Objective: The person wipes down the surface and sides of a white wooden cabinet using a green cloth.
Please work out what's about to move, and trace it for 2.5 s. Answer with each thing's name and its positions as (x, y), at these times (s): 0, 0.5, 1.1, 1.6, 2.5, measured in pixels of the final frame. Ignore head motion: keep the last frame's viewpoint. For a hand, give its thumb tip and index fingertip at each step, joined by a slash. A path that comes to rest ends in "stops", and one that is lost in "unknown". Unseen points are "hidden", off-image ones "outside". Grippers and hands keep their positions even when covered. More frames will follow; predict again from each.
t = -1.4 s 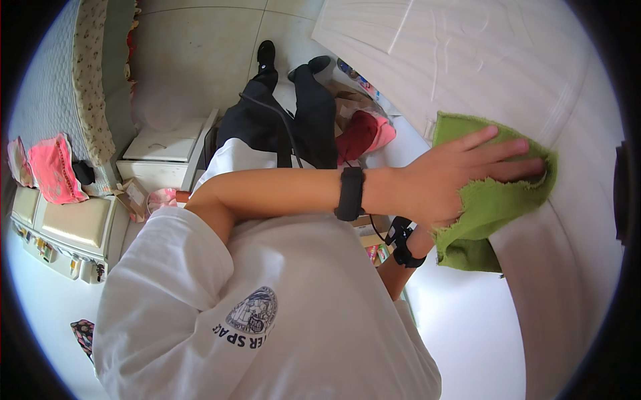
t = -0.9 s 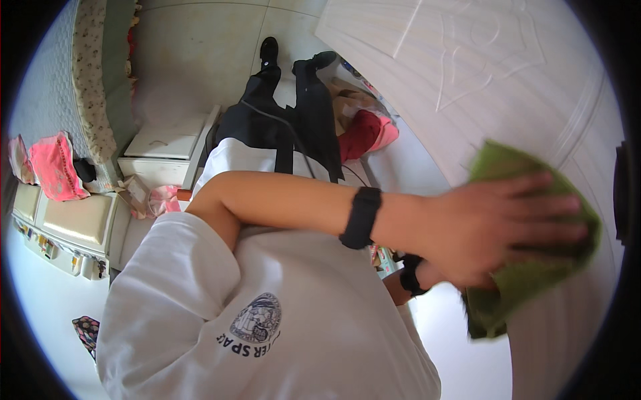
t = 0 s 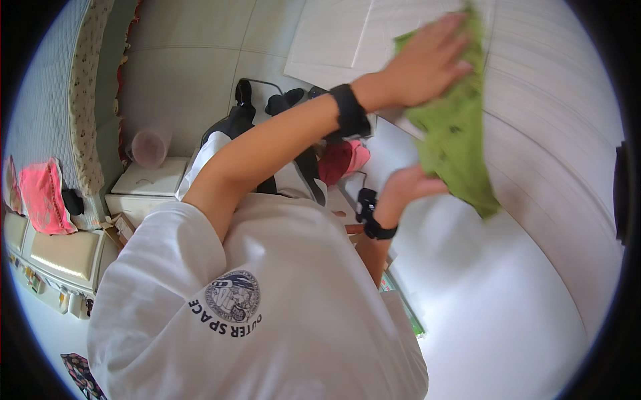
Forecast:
green cloth: (453, 125) (490, 152) (483, 157) (500, 169) (506, 204)
white wooden door: (491, 90) (516, 121) (518, 131) (516, 142) (500, 125)
left hand: (457, 81)/(472, 53) (477, 147)/(505, 129) (482, 127)/(499, 113) (493, 143)/(512, 121) (558, 112)/(603, 126)
right hand: (435, 161)/(465, 163) (485, 204)/(498, 209) (460, 194)/(489, 199) (476, 223)/(498, 230) (486, 231)/(488, 247)

